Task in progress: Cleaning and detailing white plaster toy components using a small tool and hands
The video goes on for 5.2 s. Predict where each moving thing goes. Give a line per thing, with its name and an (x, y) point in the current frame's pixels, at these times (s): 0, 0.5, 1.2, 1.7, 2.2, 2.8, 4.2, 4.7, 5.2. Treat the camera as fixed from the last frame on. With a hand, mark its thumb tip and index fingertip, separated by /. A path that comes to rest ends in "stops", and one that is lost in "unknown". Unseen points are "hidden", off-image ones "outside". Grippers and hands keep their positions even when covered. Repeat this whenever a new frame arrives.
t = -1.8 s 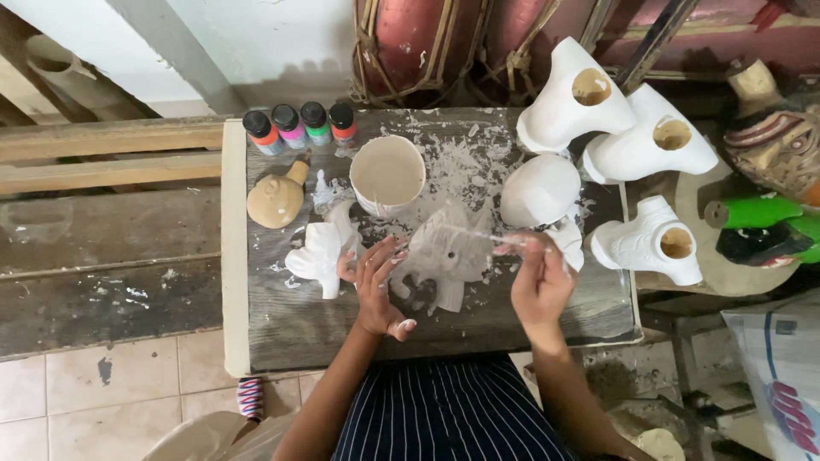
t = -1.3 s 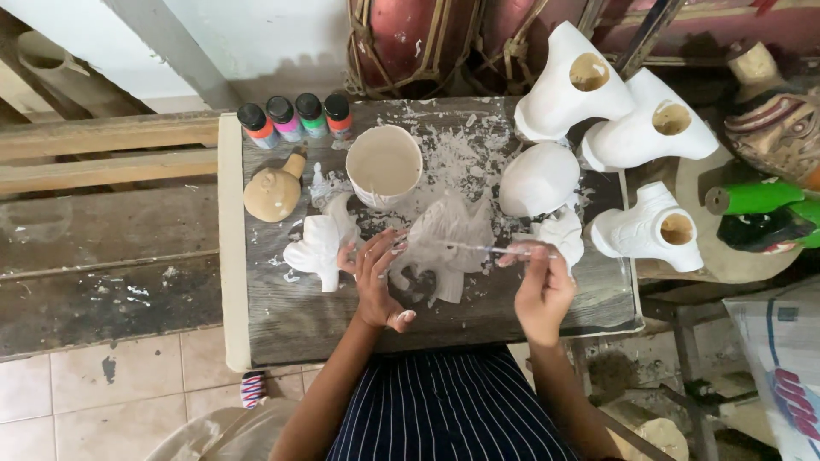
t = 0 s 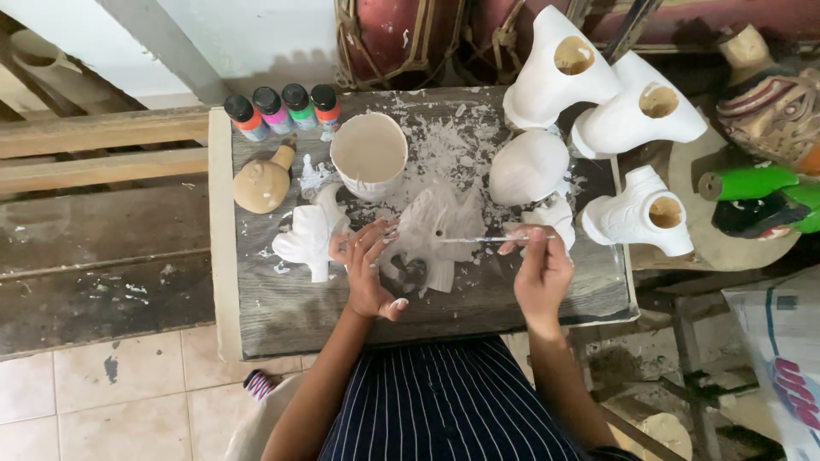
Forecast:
thin white-coated paintbrush: (493, 239) (497, 252) (507, 219) (505, 207) (502, 199) (494, 209) (510, 202) (517, 212) (518, 229)
right hand: (542, 231)/(516, 239) (548, 247)/(522, 254) (554, 219)/(528, 226) (545, 212)/(523, 210) (538, 204)/(521, 207) (535, 204)/(510, 207) (554, 206)/(530, 209) (564, 209)/(534, 214) (560, 218)/(535, 227)

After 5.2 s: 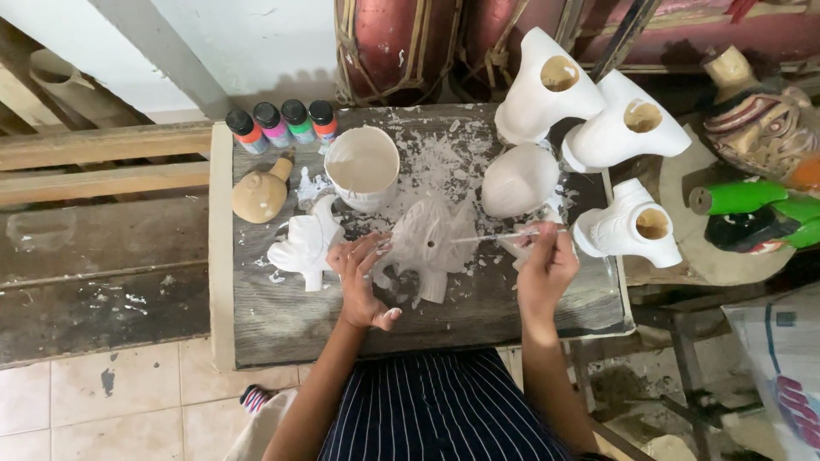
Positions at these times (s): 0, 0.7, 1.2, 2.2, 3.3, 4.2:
thin white-coated paintbrush: (507, 236) (511, 226) (507, 254) (521, 239) stops
right hand: (548, 224)/(524, 233) (548, 218)/(527, 231) (542, 246)/(519, 258) (551, 243)/(534, 248) (554, 249)/(537, 246) (548, 253)/(532, 244)

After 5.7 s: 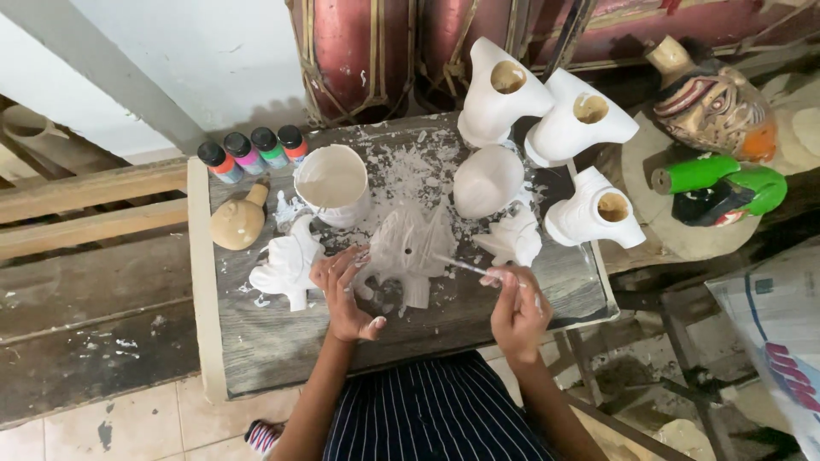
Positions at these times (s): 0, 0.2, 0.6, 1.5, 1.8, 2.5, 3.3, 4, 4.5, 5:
thin white-coated paintbrush: (478, 270) (490, 244) (466, 298) (470, 284) (466, 296) (484, 236) (476, 267) (470, 264) (474, 265) (476, 260)
left hand: (391, 325)/(366, 261) (392, 325)/(367, 261) (385, 318)/(367, 262) (389, 314)/(368, 259) (388, 314)/(366, 258) (401, 311)/(368, 255) (402, 308)/(370, 250) (395, 290)/(369, 243) (395, 288)/(368, 241) (404, 296)/(368, 242)
right hand: (506, 273)/(488, 274) (517, 246)/(495, 246) (496, 300)/(479, 302) (494, 282)/(478, 288) (493, 290)/(478, 297) (513, 238)/(494, 238) (502, 270)/(481, 272) (499, 263)/(481, 265) stops

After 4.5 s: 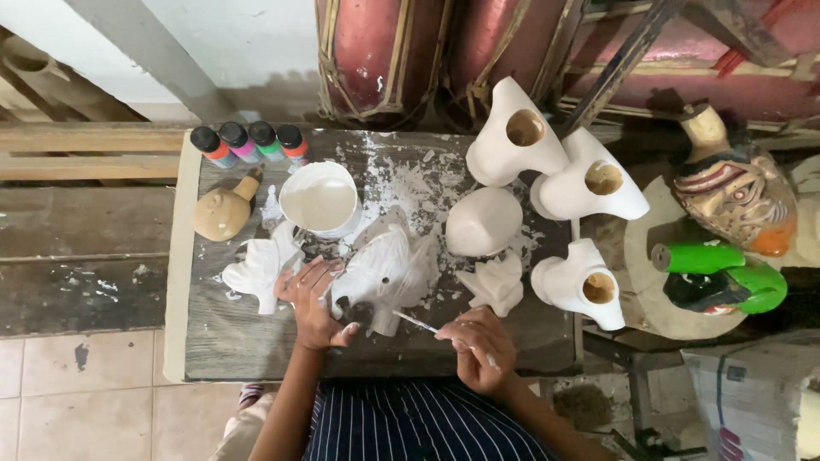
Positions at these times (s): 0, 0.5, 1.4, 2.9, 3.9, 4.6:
thin white-coated paintbrush: (436, 332) (440, 324) (433, 346) (439, 348) (445, 335) (449, 340)
left hand: (355, 329)/(340, 271) (363, 339)/(339, 274) (354, 347)/(338, 282) (352, 349)/(338, 285) stops
right hand: (459, 343)/(443, 331) (459, 333)/(443, 330) (455, 353)/(438, 351) (462, 350)/(441, 347) (476, 340)/(457, 343) (470, 347)/(454, 344)

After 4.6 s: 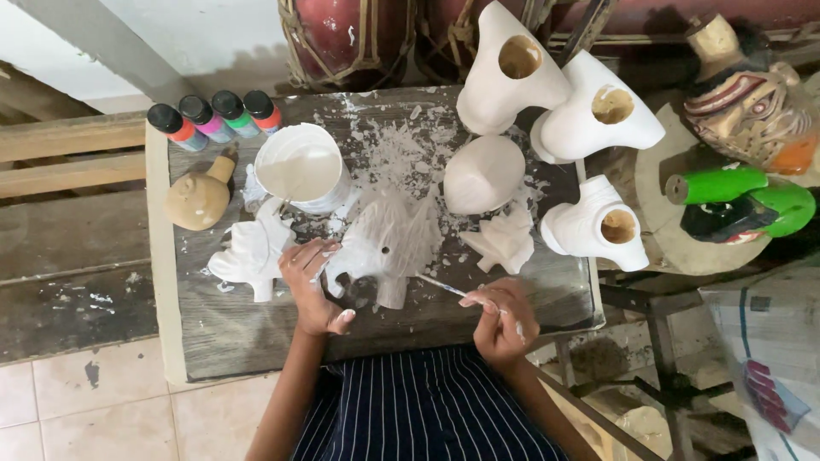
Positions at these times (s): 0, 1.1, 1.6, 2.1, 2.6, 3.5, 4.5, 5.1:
thin white-coated paintbrush: (461, 293) (471, 274) (469, 264) (452, 277) (441, 281) (458, 251) (454, 246) (425, 243)
left hand: (357, 323)/(335, 253) (355, 323)/(335, 256) (352, 319)/(335, 252) (350, 322)/(333, 253) (349, 325)/(331, 254) (351, 319)/(332, 253) (346, 318)/(328, 257) (333, 315)/(326, 255)
right hand: (486, 297)/(468, 298) (502, 271)/(484, 279) (497, 268)/(481, 274) (489, 276)/(467, 280) (472, 279)/(451, 287) (503, 264)/(480, 261) (495, 262)/(476, 253) (464, 248)/(443, 247)

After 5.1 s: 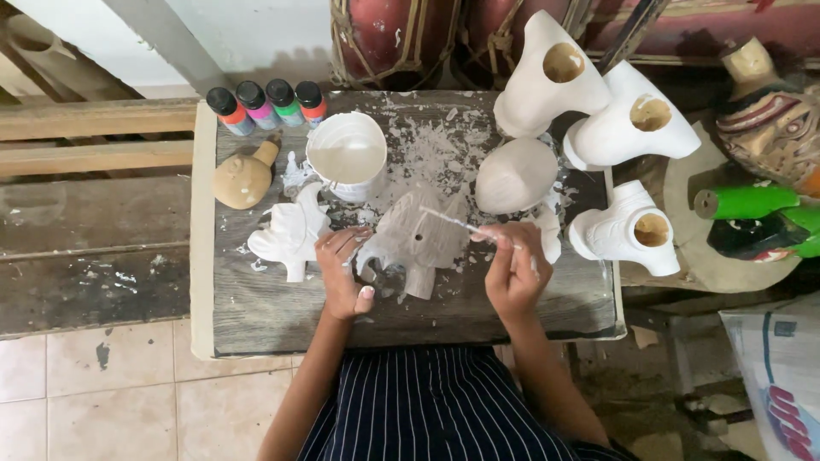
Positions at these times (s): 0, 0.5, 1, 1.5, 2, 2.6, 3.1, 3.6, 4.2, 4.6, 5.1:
thin white-coated paintbrush: (470, 228) (447, 268) (531, 238) (532, 233) (485, 223) (440, 251) (467, 217) (470, 255) (483, 219) (396, 166) (431, 169)
left hand: (371, 295)/(368, 237) (369, 286)/(370, 233) (370, 287)/(372, 236) (375, 272)/(372, 238) (373, 283)/(371, 240) (370, 283)/(370, 238) (374, 280)/(373, 235) (369, 282)/(369, 237) (363, 272)/(364, 247) (358, 264)/(360, 258) (424, 324)/(410, 282)
right hand: (508, 235)/(488, 234) (470, 270)/(449, 269) (583, 288)/(548, 260) (577, 268)/(549, 256) (525, 236)/(502, 227) (477, 256)/(456, 256) (498, 223)/(479, 224) (508, 260)/(480, 259) (532, 232)/(508, 227) (423, 167)/(415, 151) (454, 183)/(438, 177)

